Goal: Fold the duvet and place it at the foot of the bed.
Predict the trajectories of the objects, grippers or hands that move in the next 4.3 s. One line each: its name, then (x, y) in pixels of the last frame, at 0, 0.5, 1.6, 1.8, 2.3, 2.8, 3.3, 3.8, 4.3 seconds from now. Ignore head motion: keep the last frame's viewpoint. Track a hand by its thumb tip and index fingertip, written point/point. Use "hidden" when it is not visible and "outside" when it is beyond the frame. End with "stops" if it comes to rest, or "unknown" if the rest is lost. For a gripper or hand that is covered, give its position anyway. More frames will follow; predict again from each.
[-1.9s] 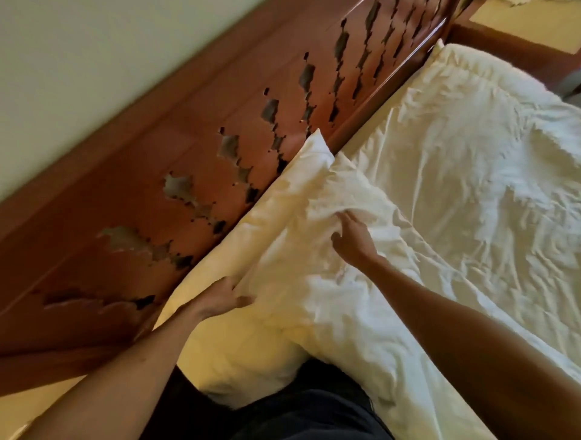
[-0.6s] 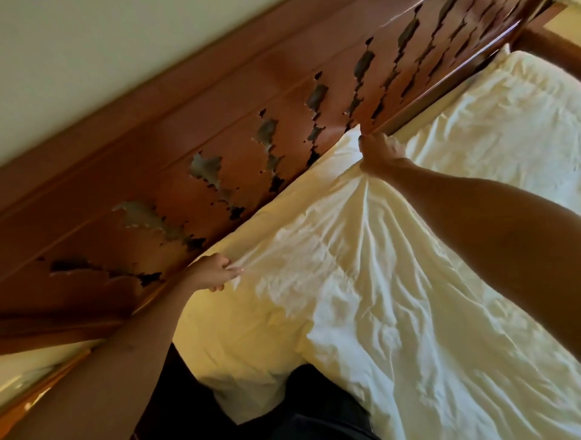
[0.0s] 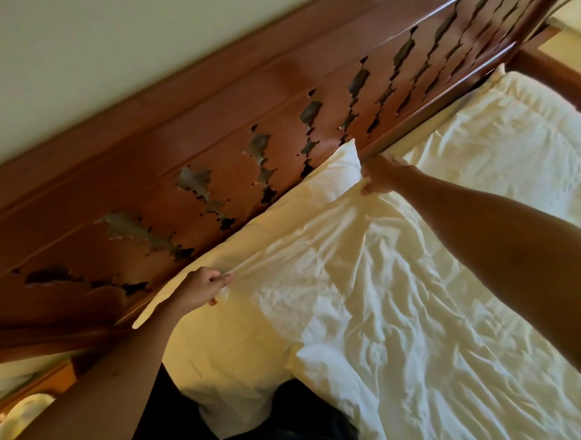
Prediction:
white quilted duvet: (445, 272) (430, 270) (580, 433) (580, 433) (580, 433) (532, 428) (487, 377) (485, 347) (486, 323)
left hand: (232, 276)/(211, 289) (233, 281)/(212, 286) (227, 291)/(236, 270) (258, 336)/(278, 322) outside outside (451, 418)/(462, 391) (445, 330)/(448, 297) (457, 336)/(457, 299)
right hand: (365, 192)/(369, 179) (352, 207)/(342, 196) (404, 377)/(421, 344) outside outside outside outside (516, 416)/(546, 410) (528, 398)/(556, 409)

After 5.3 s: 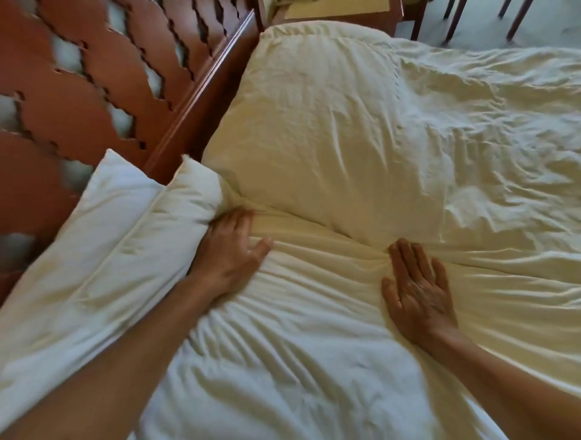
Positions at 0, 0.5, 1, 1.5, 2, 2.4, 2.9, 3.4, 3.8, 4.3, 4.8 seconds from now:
white quilted duvet: (390, 227) (350, 219) (363, 228) (391, 295) (425, 318) (458, 343) (556, 401) (503, 340) (531, 318) (551, 321) (566, 320)
left hand: (270, 239)/(249, 210) (237, 228)/(222, 199) (228, 203)/(199, 175) (256, 423)/(254, 347) outside outside outside (464, 372)/(433, 324) (555, 360)/(526, 302) (549, 360)/(514, 300) (549, 352)/(513, 295)
right hand: (388, 281)/(394, 250) (306, 259)/(332, 230) (271, 260)/(287, 234) outside/(371, 417) outside outside outside outside outside outside outside

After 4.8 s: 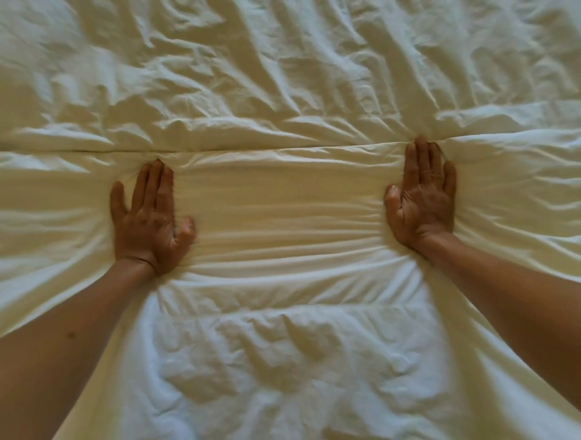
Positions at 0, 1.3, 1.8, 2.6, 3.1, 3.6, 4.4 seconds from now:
white quilted duvet: (281, 181) (386, 172) (399, 177) (436, 177) (482, 175) (475, 171) (460, 170)
left hand: (189, 222)/(168, 175) (464, 197)/(447, 152) (527, 287)/(518, 243) outside/(555, 354) outside outside outside
right hand: (391, 188)/(412, 148) outside outside outside outside outside outside

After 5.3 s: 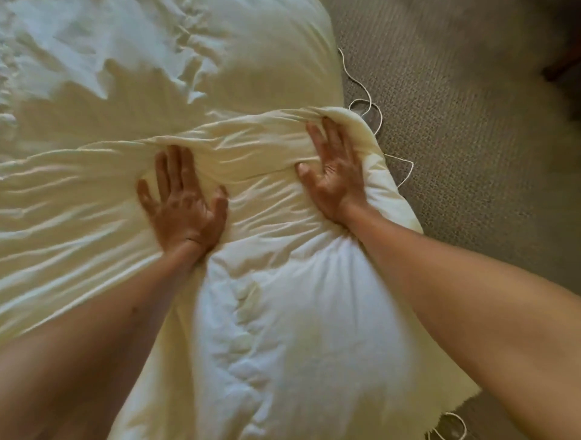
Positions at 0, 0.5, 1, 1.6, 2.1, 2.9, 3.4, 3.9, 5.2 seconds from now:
white quilted duvet: (200, 181) (199, 180) (175, 243) (98, 287) (80, 140) stops
left hand: (218, 189)/(182, 152) (214, 177)/(185, 133) (251, 279)/(230, 229) outside/(199, 416) outside outside outside outside outside
right hand: (299, 165)/(310, 128) (338, 121)/(334, 124) (441, 306)/(425, 317) (496, 438)/(492, 407) outside outside outside outside outside

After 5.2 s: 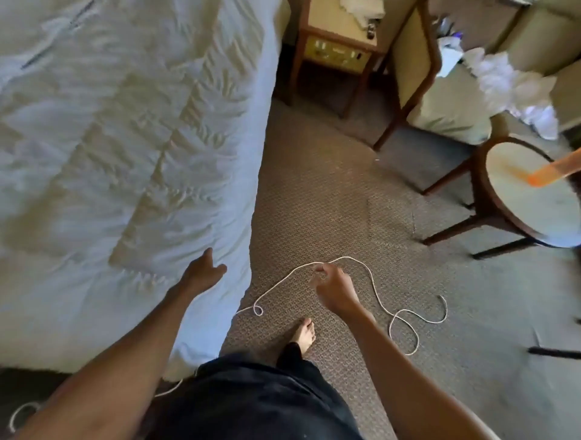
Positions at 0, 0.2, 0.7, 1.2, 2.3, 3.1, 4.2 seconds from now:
white quilted duvet: (118, 172) (118, 172) (118, 172) (197, 272) (113, 116) (50, 100) outside
left hand: (224, 265)/(208, 247) (236, 262)/(217, 249) (240, 285)/(228, 291) (241, 291)/(241, 288) (175, 321)/(193, 330) outside/(10, 369) outside
right hand: (314, 280)/(315, 268) (319, 253)/(316, 245) (275, 236)/(277, 241) (234, 247)/(233, 253) (217, 183)/(217, 186) (122, 166)/(121, 163) outside

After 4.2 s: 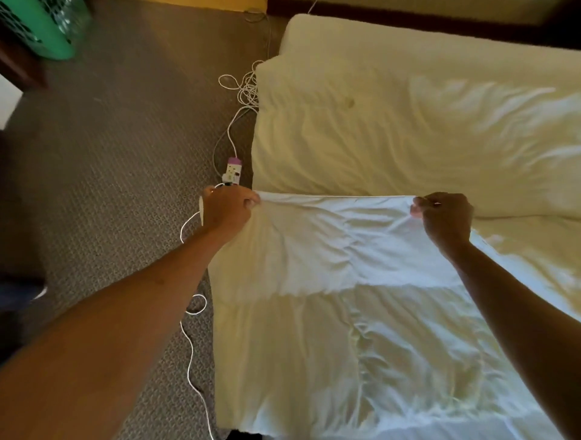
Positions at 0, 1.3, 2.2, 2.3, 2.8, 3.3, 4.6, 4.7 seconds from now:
white quilted duvet: (399, 236) (346, 196) (347, 186) (348, 182) (355, 186) (348, 226) (345, 296) (341, 298)
left hand: (246, 197)/(257, 197) (260, 197)/(264, 203) (267, 197)/(275, 202) (264, 197)/(259, 199) (268, 192)/(272, 204) (243, 251)/(245, 248) (248, 282)/(262, 282) (251, 302)/(264, 314)
right hand: (415, 198)/(411, 206) (378, 194)/(381, 193) (384, 186)/(388, 190) (383, 185)/(386, 189) (384, 182)/(387, 186) (353, 220)/(354, 204) (318, 262)/(326, 239) (315, 270)/(322, 246)

